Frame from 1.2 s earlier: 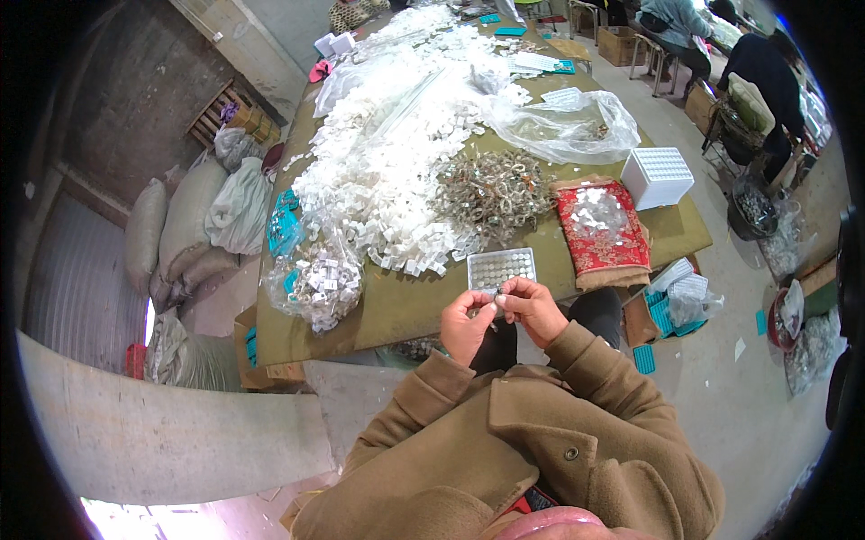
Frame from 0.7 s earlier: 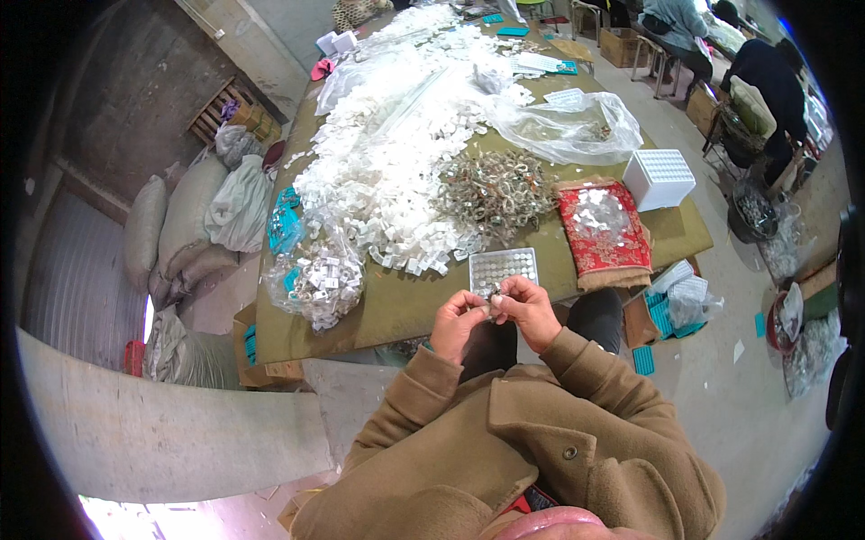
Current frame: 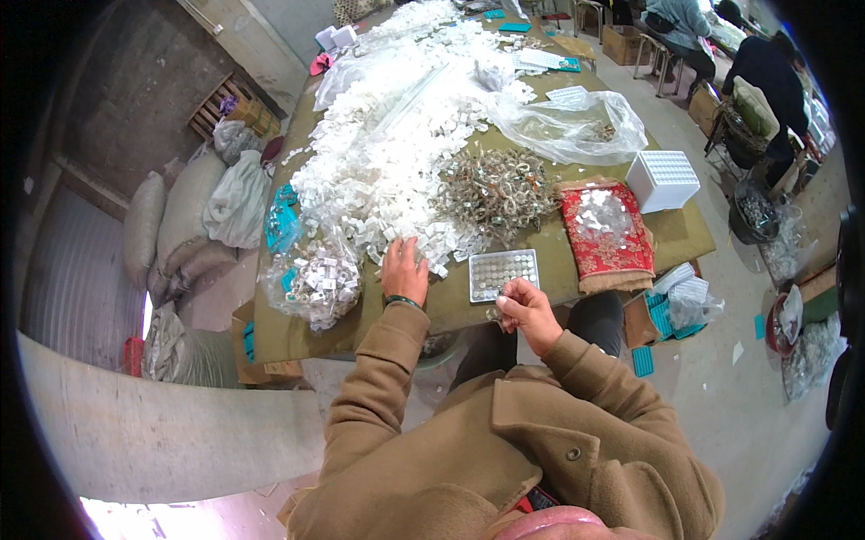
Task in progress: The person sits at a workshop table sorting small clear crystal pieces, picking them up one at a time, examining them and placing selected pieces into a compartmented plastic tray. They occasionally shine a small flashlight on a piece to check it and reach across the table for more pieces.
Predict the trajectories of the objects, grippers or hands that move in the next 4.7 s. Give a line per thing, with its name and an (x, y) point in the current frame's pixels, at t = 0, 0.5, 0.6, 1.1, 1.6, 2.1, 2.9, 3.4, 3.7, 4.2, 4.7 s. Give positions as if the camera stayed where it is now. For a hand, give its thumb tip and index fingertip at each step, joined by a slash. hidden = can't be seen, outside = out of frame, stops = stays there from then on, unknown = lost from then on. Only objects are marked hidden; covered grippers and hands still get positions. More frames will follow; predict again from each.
coiled LED wire string with small circuit board: (495, 313) (492, 327) (491, 331) (481, 305) (479, 316) (473, 316) (475, 305) (479, 298) (484, 294) (524, 308) (520, 313)
small white hinged plastic battery case: hidden (408, 264) (406, 267) (461, 282) (461, 286) (460, 283) (459, 291) (452, 292) (458, 296) (478, 308) (499, 313)
left hand: (422, 260)/(414, 240) (419, 261)/(409, 255) (415, 257)/(412, 257) (452, 293)/(457, 280) (456, 298)/(459, 282) (458, 297)/(458, 281) (461, 297)/(460, 289) (446, 296)/(454, 288) (445, 299)/(456, 291) (478, 320)/(483, 314) (498, 325)/(503, 321)
right hand: (499, 300)/(506, 299) (491, 310)/(497, 309) (488, 313)/(494, 310) (477, 285)/(479, 284) (476, 291)/(476, 293) (472, 298)/(471, 299) (475, 313)/(466, 291) (479, 304)/(474, 285) (478, 306)/(476, 286) (543, 284)/(545, 281) (537, 279)/(534, 272)

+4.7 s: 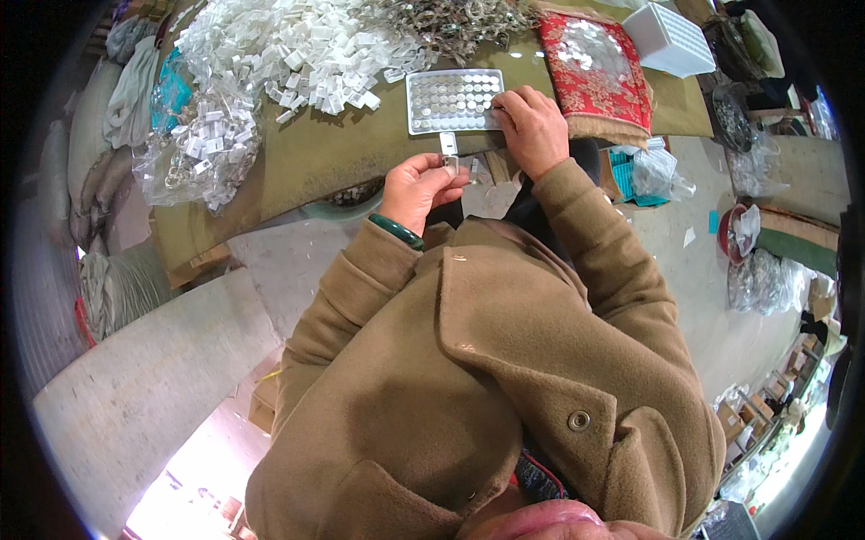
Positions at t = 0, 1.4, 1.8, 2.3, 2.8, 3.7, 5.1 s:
small white hinged plastic battery case: (449, 151) (450, 146) (451, 140) (446, 129) (439, 127) (438, 132) (458, 141)
left hand: (449, 167)/(455, 162) (450, 158)/(454, 142) (451, 155)/(456, 141) (439, 140)/(448, 139) (439, 144)/(446, 135) (435, 148)/(433, 126) (436, 132)/(454, 141)
right hand: (503, 110)/(498, 101) (467, 153)/(467, 146) (468, 152)/(463, 145) (484, 107)/(488, 99) (480, 116)/(478, 105) (447, 130)/(446, 112) (458, 154)/(445, 125)

